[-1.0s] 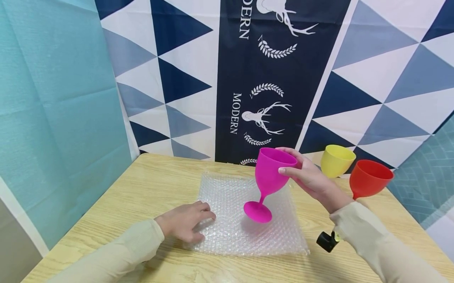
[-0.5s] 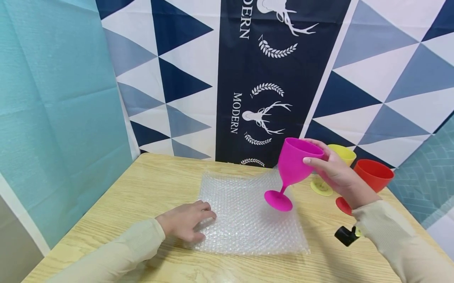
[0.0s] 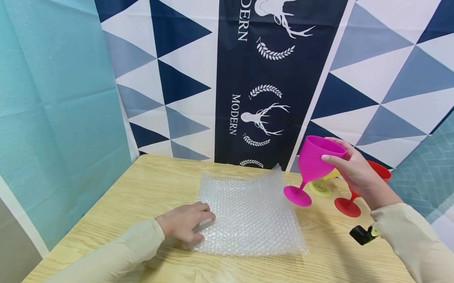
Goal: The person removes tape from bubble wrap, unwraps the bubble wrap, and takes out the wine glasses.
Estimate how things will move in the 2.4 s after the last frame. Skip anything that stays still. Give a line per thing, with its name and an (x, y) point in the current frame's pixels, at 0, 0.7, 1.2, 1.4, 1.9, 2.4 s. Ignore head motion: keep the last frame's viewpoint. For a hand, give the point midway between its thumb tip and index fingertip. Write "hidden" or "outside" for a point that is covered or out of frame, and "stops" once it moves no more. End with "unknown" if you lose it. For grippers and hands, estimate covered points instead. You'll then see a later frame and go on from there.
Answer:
pink plastic wine glass: (315, 164) (326, 179) (330, 184) stops
right hand: (332, 148) (342, 167) (347, 173) stops

